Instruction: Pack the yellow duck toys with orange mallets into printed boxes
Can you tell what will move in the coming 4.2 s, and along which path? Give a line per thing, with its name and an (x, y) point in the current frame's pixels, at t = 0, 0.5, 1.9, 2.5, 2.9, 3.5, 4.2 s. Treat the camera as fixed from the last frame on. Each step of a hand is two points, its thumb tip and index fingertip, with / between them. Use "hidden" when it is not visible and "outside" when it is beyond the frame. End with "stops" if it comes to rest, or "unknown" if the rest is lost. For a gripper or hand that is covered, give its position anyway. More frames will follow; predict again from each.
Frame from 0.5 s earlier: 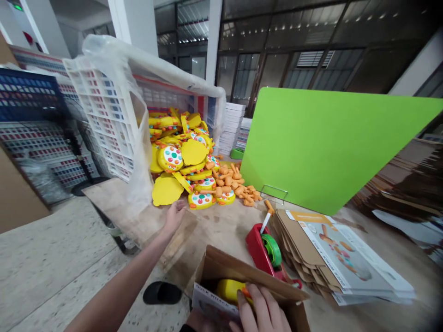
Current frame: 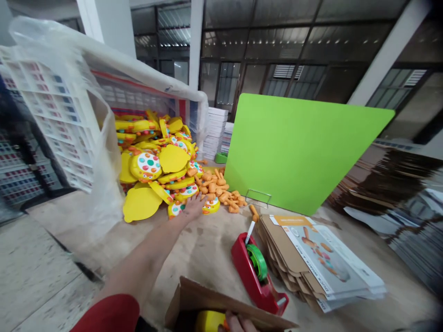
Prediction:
printed toy box: hidden (227, 330) outside outside outside outside outside
yellow duck toy: hidden (215, 321) outside outside outside hidden hidden
orange toy mallet: hidden (194, 200) outside (197, 331) outside hidden hidden
left hand: (209, 203)/(208, 197) (202, 206)/(197, 192) outside (193, 309)/(201, 275) (197, 327)/(202, 298) outside/(205, 331) outside

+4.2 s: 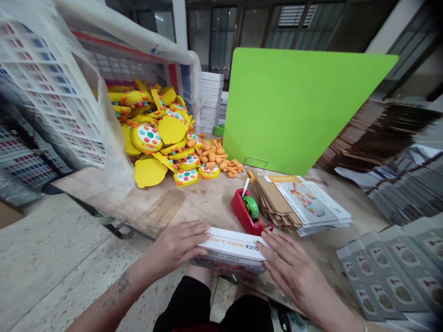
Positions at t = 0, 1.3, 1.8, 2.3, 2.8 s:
printed toy box: (232, 251) (226, 233) stops
left hand: (205, 252)/(211, 238) (214, 240)/(228, 236) (216, 243)/(227, 236) (214, 242)/(219, 229) (214, 244)/(227, 232)
right hand: (269, 261)/(255, 245) (261, 219)/(265, 226) (252, 246)/(253, 253) (223, 238)/(226, 237) (225, 238)/(233, 224)

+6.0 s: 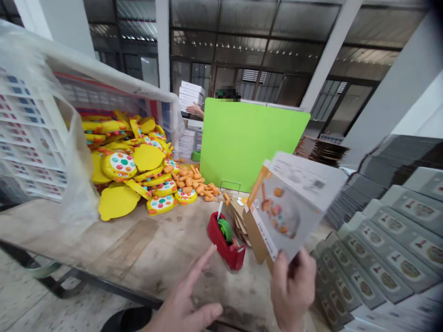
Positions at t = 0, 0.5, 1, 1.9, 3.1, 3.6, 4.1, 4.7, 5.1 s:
printed toy box: (287, 207) (207, 266) (225, 284) (198, 279) (192, 278) (193, 279) (200, 277) (191, 259) (194, 252)
left hand: (215, 310)/(211, 254) (162, 272)/(170, 260) (185, 321)/(184, 259) (110, 294)/(157, 257) (160, 289)/(161, 269) (154, 293)/(163, 270) (175, 295)/(190, 273) (180, 264)/(194, 251) (183, 263)/(198, 251)
right hand: (276, 258)/(287, 246) (264, 252)/(271, 234) (275, 257)/(263, 241) (236, 273)/(241, 254) (224, 287)/(223, 274) (230, 286)/(221, 272) (231, 288)/(222, 279) (232, 258)/(234, 247) (234, 236)/(233, 241)

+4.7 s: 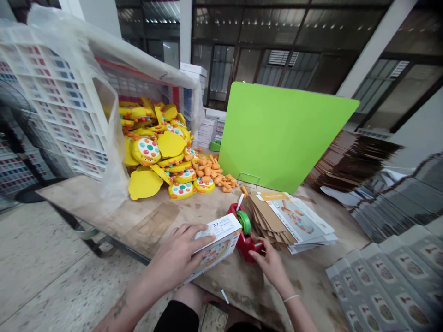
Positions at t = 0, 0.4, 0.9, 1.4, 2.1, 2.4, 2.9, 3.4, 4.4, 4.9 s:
printed toy box: (213, 243) (216, 237) (215, 237) (217, 237) (217, 237) (217, 235) (217, 238) (213, 244) hidden hidden
left hand: (203, 247)/(217, 237) (206, 246)/(220, 237) (203, 246)/(217, 238) (207, 249)/(218, 240) (206, 252)/(215, 231) (205, 253)/(219, 239) (206, 256)/(213, 235) (198, 276)/(217, 258) (160, 187)/(152, 178) (157, 185)/(154, 178)
right hand: (250, 248)/(253, 237) (253, 227)/(251, 232) (257, 237)/(257, 241) (248, 245)/(250, 251) (227, 255)/(231, 263) (217, 245)/(221, 254) (225, 250)/(231, 260) (252, 235)/(240, 235) unknown

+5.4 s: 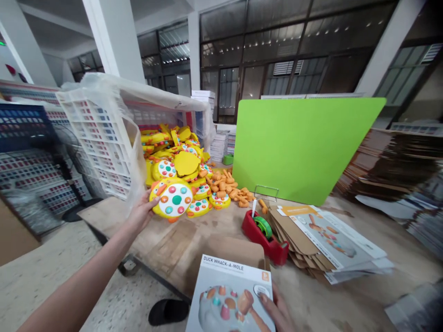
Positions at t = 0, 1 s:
yellow duck toy: (171, 198) (254, 257)
left hand: (166, 195)/(163, 189) (227, 250)/(237, 232)

